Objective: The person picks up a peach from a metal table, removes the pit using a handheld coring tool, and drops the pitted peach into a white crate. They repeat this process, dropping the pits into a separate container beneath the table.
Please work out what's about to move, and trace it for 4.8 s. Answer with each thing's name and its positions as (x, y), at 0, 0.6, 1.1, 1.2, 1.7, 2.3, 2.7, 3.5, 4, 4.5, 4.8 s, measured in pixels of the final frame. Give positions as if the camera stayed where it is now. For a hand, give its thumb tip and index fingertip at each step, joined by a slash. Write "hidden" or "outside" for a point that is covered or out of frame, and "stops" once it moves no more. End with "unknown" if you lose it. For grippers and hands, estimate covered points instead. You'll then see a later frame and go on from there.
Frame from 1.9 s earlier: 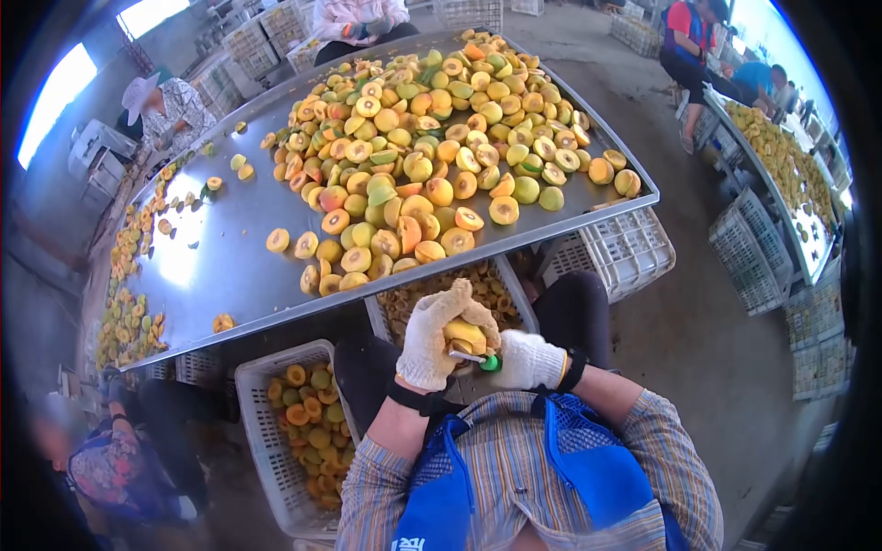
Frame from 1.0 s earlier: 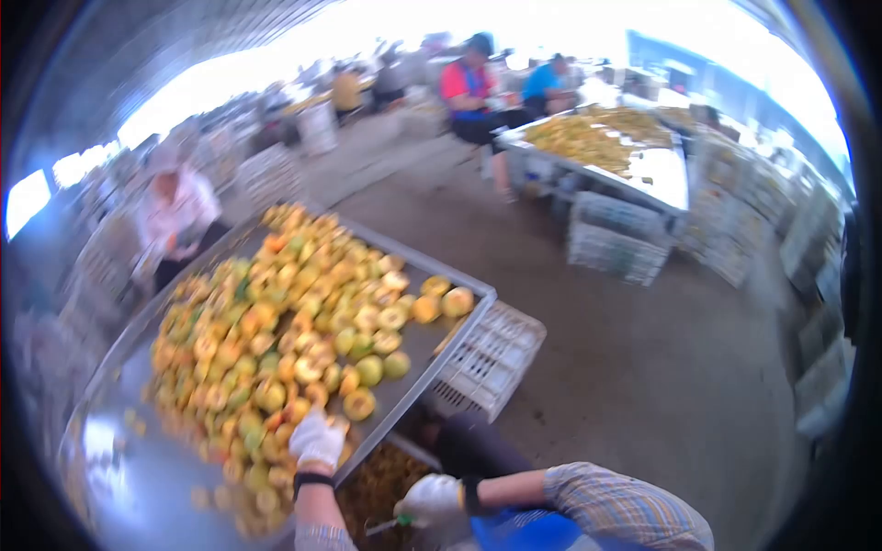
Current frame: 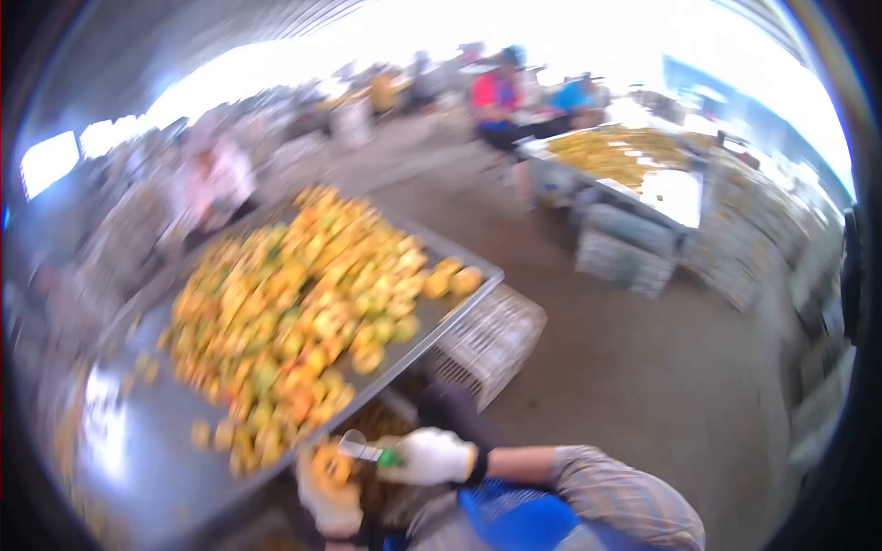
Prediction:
green-handled coring tool: (375, 453) (385, 462) (390, 467) (388, 463) (390, 464) (388, 459) (388, 440) (386, 463) (391, 474) (391, 481) (388, 489)
orange-yellow peach half: (331, 464) (350, 457) (354, 463) (354, 461) (359, 463) (358, 457) (331, 456) (348, 457) (353, 465) stops
left hand: (320, 454)/(321, 442) (311, 446)/(341, 436) (310, 450)/(348, 442) (309, 451)/(345, 441) (316, 455)/(351, 443) (319, 443)/(359, 440) (301, 456)/(325, 439) (320, 455)/(333, 440) (311, 461)/(336, 448) (292, 456)/(342, 464) (292, 454)/(328, 464)
right hand: (383, 473)/(379, 451) (399, 475)/(383, 454) (400, 470)/(392, 463) (403, 472)/(391, 459) (402, 468)/(400, 465) (406, 462)/(397, 455) (388, 455)/(389, 447) (397, 475)/(388, 460) (402, 482)/(397, 472) (402, 503)/(397, 500) (405, 519)/(400, 519)

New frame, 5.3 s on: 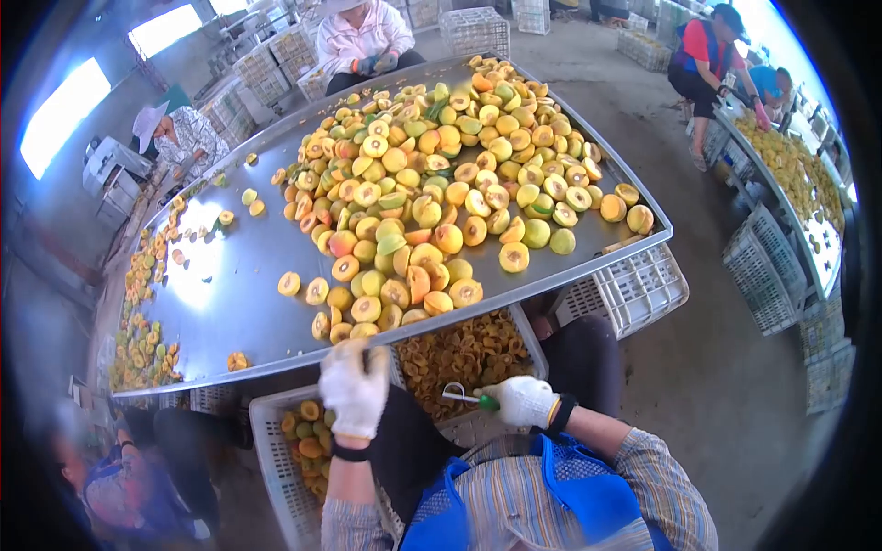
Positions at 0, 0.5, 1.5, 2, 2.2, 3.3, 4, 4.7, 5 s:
green-handled coring tool: (474, 399) (474, 398) (472, 393) (528, 356) (530, 363) (507, 376) (512, 365) (513, 384) (511, 384)
yellow peach half: (466, 292) (471, 290) (399, 325) (474, 349) (483, 347) (509, 364) (468, 361) (483, 368) (491, 374)
left hand: (381, 353)/(368, 346) (475, 296)/(476, 280) (370, 309)/(399, 299) (444, 332)/(477, 318) (448, 328)/(482, 315) (481, 349)/(507, 338) (440, 344)/(476, 345) (451, 342)/(485, 339) (457, 350)/(492, 349)
right hand: (492, 411)/(486, 401) (487, 425)/(479, 416) (488, 408)/(473, 392) (528, 377)/(525, 353) (523, 386)/(526, 363) (509, 403)/(513, 400) (516, 389)/(519, 383) (515, 399)/(513, 369) (521, 400)/(517, 384)

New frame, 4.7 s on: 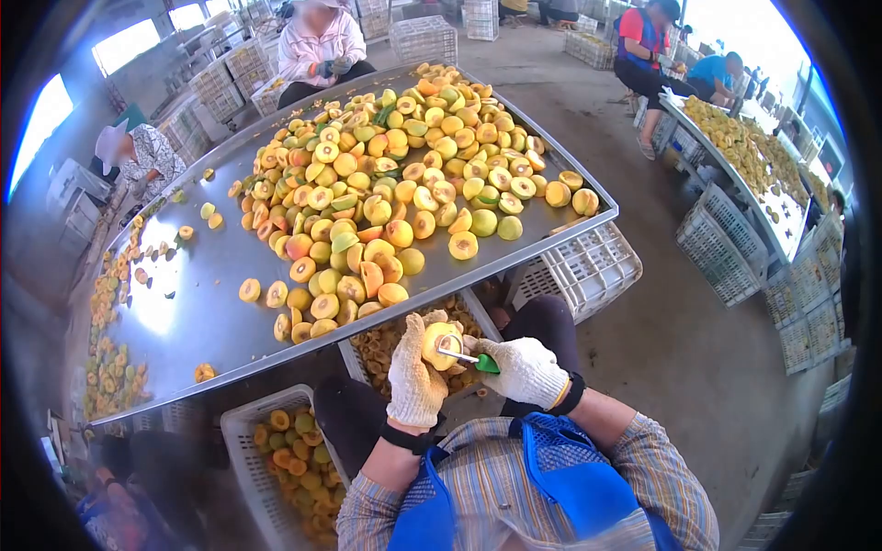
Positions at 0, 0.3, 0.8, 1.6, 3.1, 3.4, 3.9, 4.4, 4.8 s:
green-handled coring tool: (473, 360) (472, 362) (469, 366) (452, 366) (441, 367) (442, 365) (437, 376) (441, 349) (468, 339)
yellow peach half: (441, 344) (449, 350) (450, 356) (443, 354) (321, 396) hidden hidden hidden hidden
greenish-yellow peach half: (409, 262) (409, 262) (409, 262) (409, 262) (409, 262) (409, 262) (416, 264) (368, 292) (419, 330)
left hand: (406, 321)/(439, 317) (413, 328)/(448, 326) (415, 325)/(448, 331) (397, 323)/(437, 337) (276, 368)/(317, 381) (339, 346)/(326, 337) (418, 275)/(418, 259) (351, 283)/(367, 270) (380, 313)/(419, 304)
right hand: (477, 374)/(471, 346) (483, 376)/(478, 362) (484, 375)/(483, 375) (475, 381)/(471, 376) (455, 383)/(458, 377) (457, 376)/(458, 369) (449, 386)/(447, 384) (451, 370)/(446, 356) (464, 363)/(467, 334)

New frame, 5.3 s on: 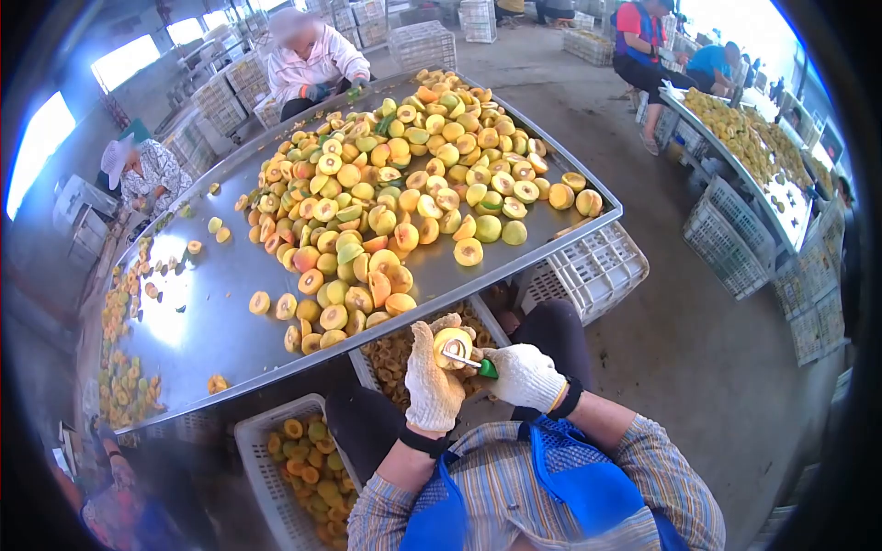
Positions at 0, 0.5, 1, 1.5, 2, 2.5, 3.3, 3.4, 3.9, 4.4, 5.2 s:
green-handled coring tool: (475, 364) (475, 378) (464, 387) (452, 382) (421, 378) (434, 374) (453, 371) (451, 374) (452, 382) (466, 348) (472, 374)
greenish-yellow peach half: (452, 347) (461, 359) (446, 364) (431, 347) (359, 376) (377, 375) hidden hidden hidden hidden hidden
orange peach half: hidden hidden hidden hidden hidden hidden hidden hidden (408, 269) (393, 322) (453, 356)
left hand: (414, 327)/(455, 323) (434, 329)/(467, 334) (411, 319)/(457, 349) (387, 317)/(429, 319) (318, 354)/(355, 351) (332, 355)/(375, 350) (358, 356)/(343, 350) (404, 319)/(390, 309) (431, 281)/(413, 283) (363, 307)/(393, 294) (412, 331)/(452, 329)
right hand: (479, 382)/(478, 359) (483, 396)/(489, 396) (459, 416)/(465, 410) (464, 407)/(464, 400) (433, 388)/(424, 369) (451, 378)/(442, 365) (471, 374)/(475, 372) (477, 378)/(477, 376) (480, 386)/(481, 383) (470, 370)/(474, 358) (482, 382)/(475, 367)

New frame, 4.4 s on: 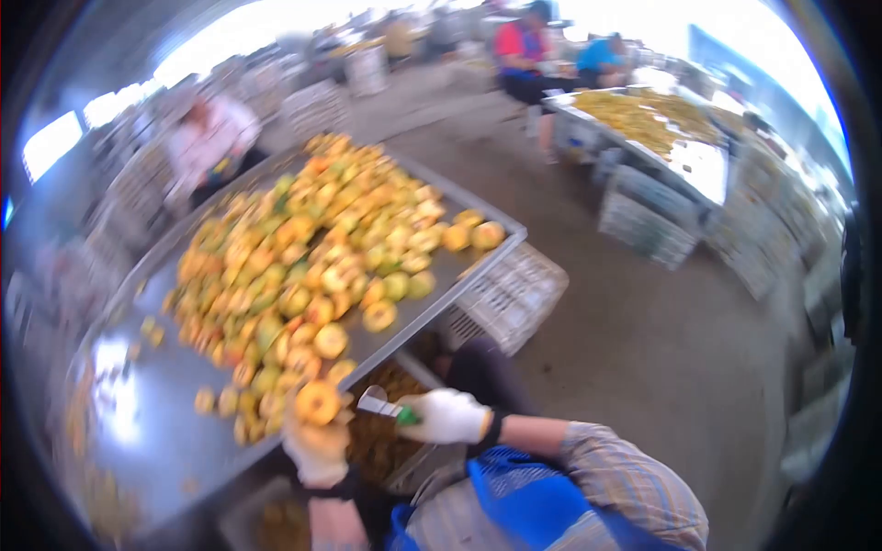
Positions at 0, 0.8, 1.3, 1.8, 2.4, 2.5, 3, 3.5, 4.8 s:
green-handled coring tool: (393, 409) (408, 430) (399, 452) (399, 426) (404, 427) (401, 429) (400, 434) (400, 411) (413, 443)
orange peach half: (317, 402) (379, 421) (387, 430) hidden hidden hidden hidden hidden hidden
yellow peach half: hidden hidden hidden hidden (289, 380) (308, 355) (279, 385) (339, 430) (369, 431)
left hand: (285, 394)/(310, 376) (334, 407)/(371, 397) (333, 405)/(372, 424) (269, 480)/(250, 480) (342, 367)/(319, 378) (357, 365)/(341, 369) (273, 382)/(272, 369) (301, 411)/(326, 409) (317, 404)/(377, 427)
right hand: (401, 428)/(404, 416) (419, 436)/(409, 423) (411, 480)/(404, 471) (409, 454)/(407, 444) (420, 447)/(414, 443) (420, 449)/(408, 442) (412, 451)/(413, 442) (410, 434)/(400, 399) (425, 461)/(414, 457)

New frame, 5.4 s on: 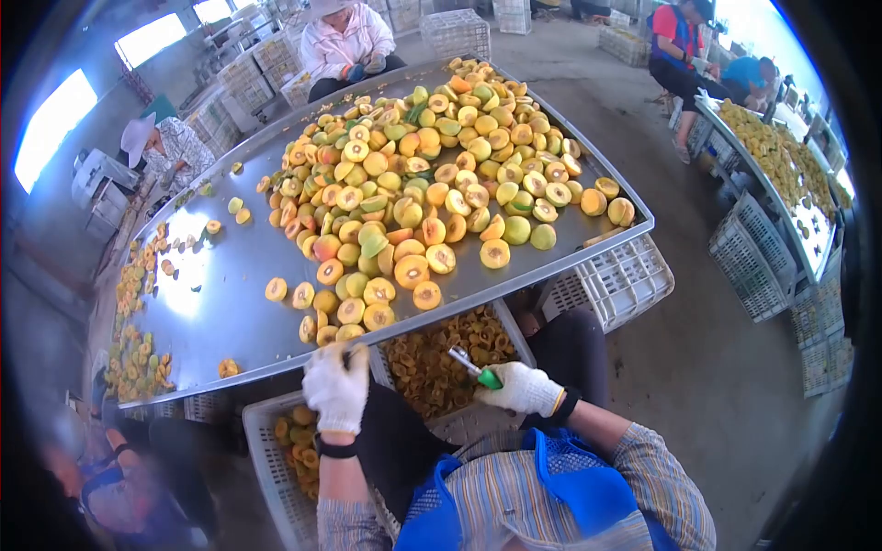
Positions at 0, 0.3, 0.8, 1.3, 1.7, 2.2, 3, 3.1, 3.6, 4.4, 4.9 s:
green-handled coring tool: (477, 371) (470, 379) (482, 361) (510, 354) (497, 372) (494, 383) (485, 395) (483, 396) (484, 394) (483, 354) (484, 366)
orange-yellow peach half: (427, 295) (425, 292) (427, 329) (462, 348) (474, 357) (477, 375) (471, 383) (470, 382) (429, 363) hidden hidden
large orange peach half: (411, 271) (411, 271) (411, 271) (411, 271) (411, 271) (411, 271) (411, 271) (411, 271) (411, 271) (425, 293) (382, 295)
left hand: (360, 350)/(346, 351) (433, 295)/(413, 290) (399, 309)/(429, 307) (422, 322)/(463, 322) (435, 328)/(478, 331) (433, 345)/(479, 351) (419, 345)/(477, 363) (422, 342)/(479, 361) (380, 335)/(426, 341) (428, 297)/(416, 278) (373, 284)/(381, 291)
right hand: (477, 397)/(484, 387) (483, 406)/(476, 389) (486, 380)/(487, 372) (511, 372)/(511, 349) (506, 391)/(504, 363) (511, 390)/(507, 384) (499, 408)/(492, 402) (497, 409)/(491, 402) (479, 441)/(465, 437) (484, 375)/(488, 370) (483, 391)/(488, 383)

